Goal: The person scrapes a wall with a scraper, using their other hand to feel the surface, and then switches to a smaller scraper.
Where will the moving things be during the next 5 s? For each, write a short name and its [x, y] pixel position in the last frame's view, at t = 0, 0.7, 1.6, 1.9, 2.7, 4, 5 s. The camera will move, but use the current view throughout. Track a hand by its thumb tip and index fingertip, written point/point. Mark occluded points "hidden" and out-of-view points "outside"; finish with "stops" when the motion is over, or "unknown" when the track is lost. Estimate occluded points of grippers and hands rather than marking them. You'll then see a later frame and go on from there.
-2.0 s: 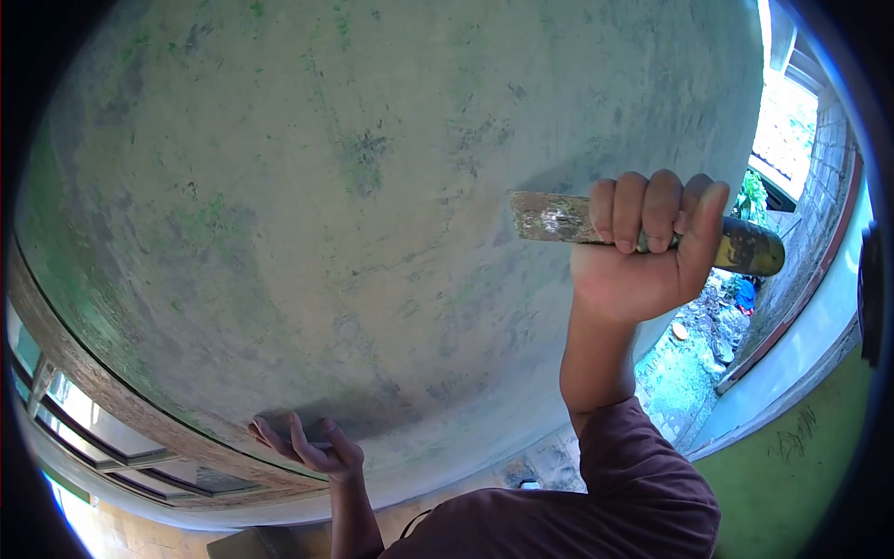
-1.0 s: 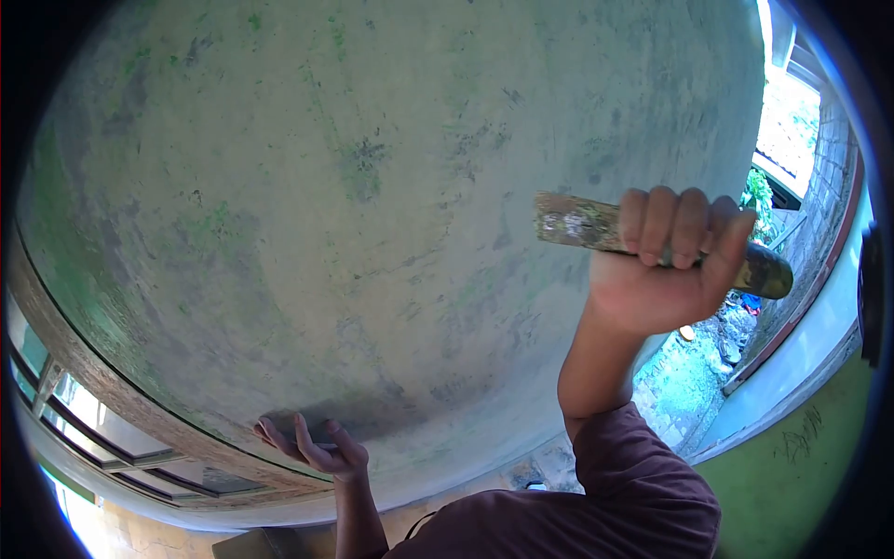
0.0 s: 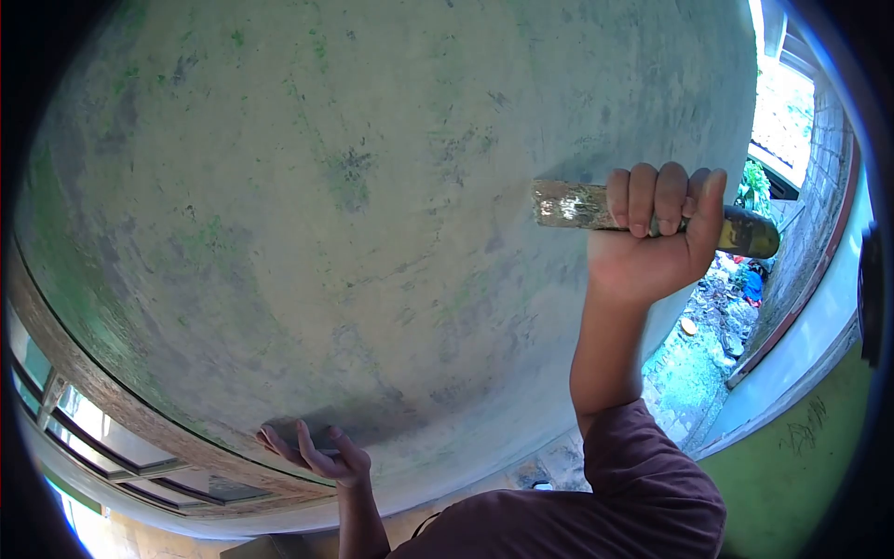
metal scraper with black and yellow handle: [654, 217] [665, 247] [646, 272] [637, 270] [658, 270] [615, 268] [637, 384]
left hand: [326, 431]/[295, 419] [326, 430]/[295, 420] [322, 436]/[297, 419] [321, 437]/[297, 419] [322, 436]/[296, 419] [326, 435]/[294, 421] [575, 392]/[570, 402]
right hand: [730, 191]/[704, 226] [743, 223]/[715, 257] [714, 258]/[677, 281] [710, 260]/[678, 279] [723, 259]/[691, 284] [680, 253]/[642, 273] [641, 389]/[641, 375]

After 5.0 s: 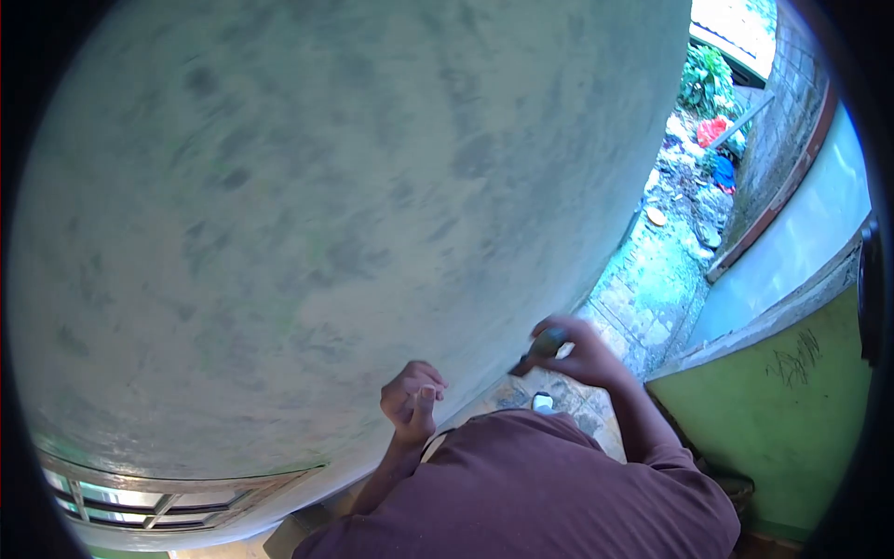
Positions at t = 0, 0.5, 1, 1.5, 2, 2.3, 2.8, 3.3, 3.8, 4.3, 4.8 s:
metal scraper with black and yellow handle: [539, 351] [615, 308] [551, 300] [536, 281] [534, 267] [546, 283] [564, 297] [550, 282] [548, 265] [557, 275] [557, 289]
left hand: [433, 385]/[435, 392] [472, 330]/[454, 320] [315, 346]/[260, 345] [314, 340]/[274, 328] [312, 345]/[273, 330] unknown
right hand: [544, 357]/[545, 337] [612, 330]/[604, 312] [548, 298]/[549, 308] [530, 275]/[540, 295] [528, 262]/[538, 282] [537, 279]/[548, 296] [553, 288]/[559, 303] [543, 272]/[551, 289] [542, 260]/[551, 279] [549, 269]/[559, 288] [544, 281]/[555, 299]

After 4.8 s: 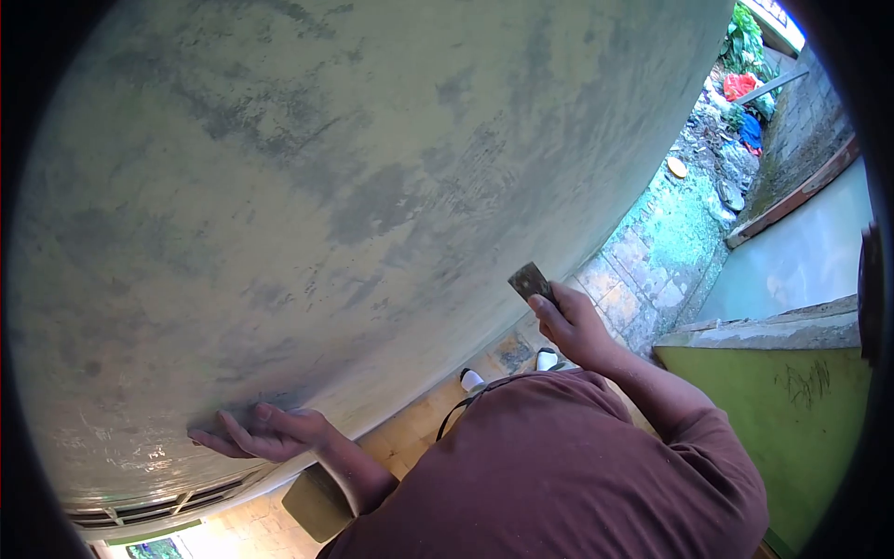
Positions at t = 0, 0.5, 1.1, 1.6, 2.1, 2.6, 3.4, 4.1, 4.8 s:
metal scraper with black and yellow handle: [545, 305] [534, 281] [530, 285] [563, 300] [552, 278] [550, 271] [543, 253] [546, 267] [567, 301]
right hand: [529, 296]/[542, 314] [520, 279]/[536, 296] [522, 280]/[537, 301] [550, 279]/[558, 304] [538, 266]/[546, 288] [537, 256]/[547, 281] [535, 247]/[541, 270] [530, 258]/[539, 281] [553, 284]/[560, 306]

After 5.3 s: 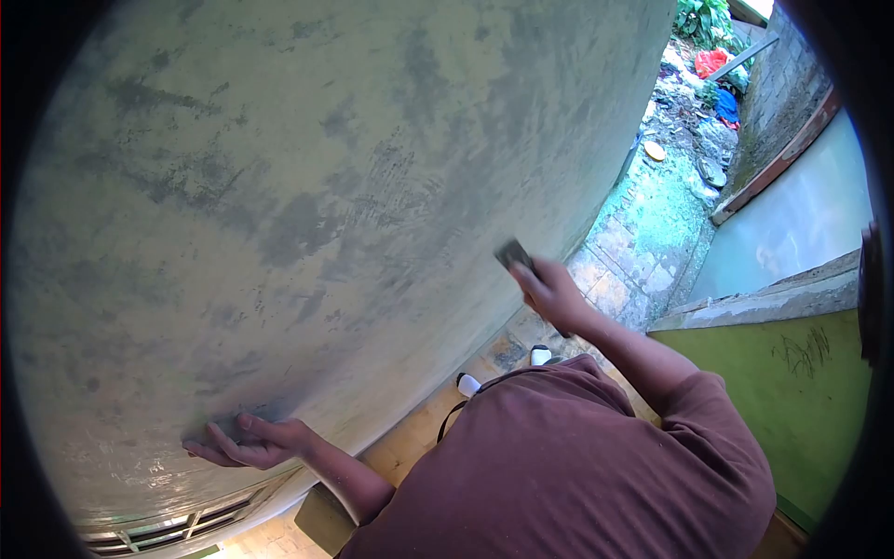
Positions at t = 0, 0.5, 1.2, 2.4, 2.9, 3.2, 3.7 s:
metal scraper with black and yellow handle: [531, 284] [509, 242] [527, 276] [519, 260] [513, 270] [515, 263] [514, 279]
right hand: [512, 264]/[524, 285] [500, 245]/[512, 268] [505, 257]/[519, 277] [503, 253]/[519, 277] [495, 255]/[510, 279] [499, 251]/[513, 275] [492, 259]/[507, 281]

